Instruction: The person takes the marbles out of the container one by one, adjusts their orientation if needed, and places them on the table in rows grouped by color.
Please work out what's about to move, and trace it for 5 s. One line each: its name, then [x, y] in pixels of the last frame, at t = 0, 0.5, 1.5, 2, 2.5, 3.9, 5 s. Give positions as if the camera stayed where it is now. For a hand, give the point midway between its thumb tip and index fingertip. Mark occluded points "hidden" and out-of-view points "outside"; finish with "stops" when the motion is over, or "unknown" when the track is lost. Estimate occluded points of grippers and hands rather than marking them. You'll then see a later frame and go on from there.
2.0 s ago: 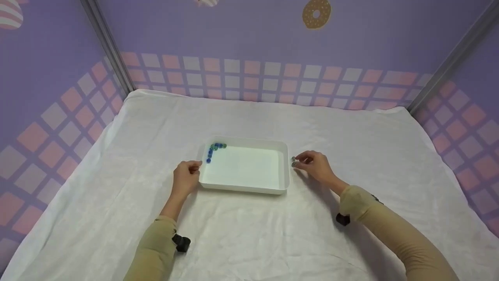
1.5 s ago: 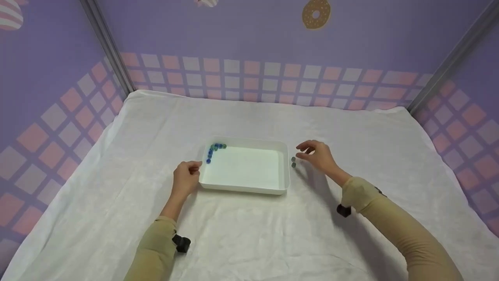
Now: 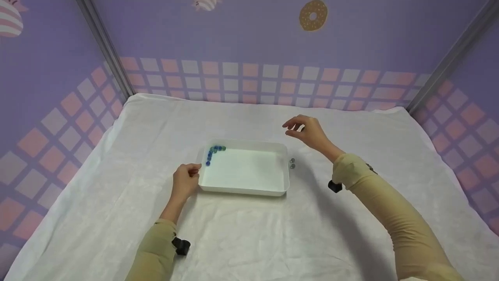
right hand: [281, 127] [265, 126] [230, 126] [223, 135] [223, 143] stops

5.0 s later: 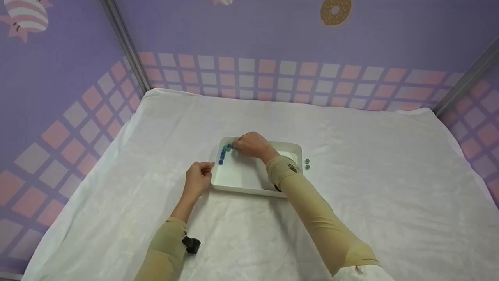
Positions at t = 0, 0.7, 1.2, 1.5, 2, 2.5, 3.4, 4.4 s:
green glass marble: [235, 147] [236, 147] [242, 142] [242, 139] [255, 130] [275, 130] [300, 142] [308, 160]
right hand: [235, 143] [235, 145] [240, 139] [239, 136] [251, 128] [272, 127] [296, 138] [305, 156]

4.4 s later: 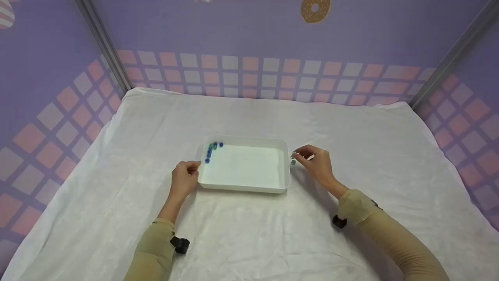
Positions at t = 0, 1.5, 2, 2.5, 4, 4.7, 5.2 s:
green glass marble: [294, 155] [294, 167] stops
right hand: [291, 151] [291, 165] stops

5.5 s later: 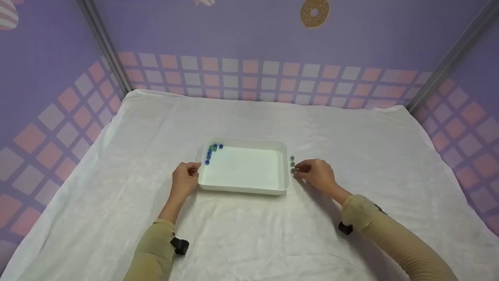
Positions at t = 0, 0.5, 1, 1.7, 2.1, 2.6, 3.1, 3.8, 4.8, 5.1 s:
right hand: [292, 167] [292, 169] [293, 165] [290, 149] [290, 138] [284, 133] [271, 131] [252, 126] [222, 133] [219, 136]

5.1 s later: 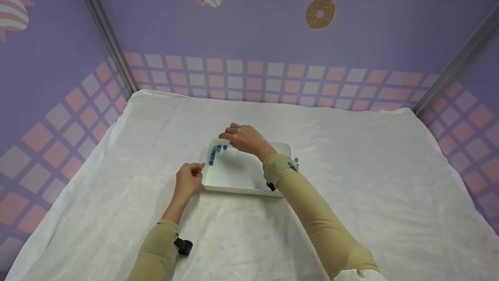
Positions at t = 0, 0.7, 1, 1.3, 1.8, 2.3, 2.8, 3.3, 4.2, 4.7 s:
green glass marble: [218, 150] [218, 150] [218, 150] [219, 149] [221, 148] [223, 147] [231, 141] [245, 128] [286, 139] [299, 150]
right hand: [223, 137] [219, 143] [219, 145] [218, 145] [221, 145] [224, 144] [228, 139] [243, 125] [284, 137] [296, 148]

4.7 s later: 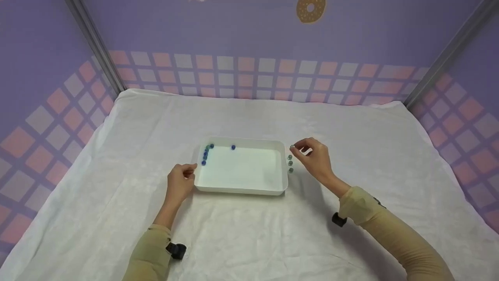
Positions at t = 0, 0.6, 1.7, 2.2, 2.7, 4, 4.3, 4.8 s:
green glass marble: [292, 148] [291, 163] [291, 176] stops
right hand: [289, 145] [289, 160] [289, 174] stops

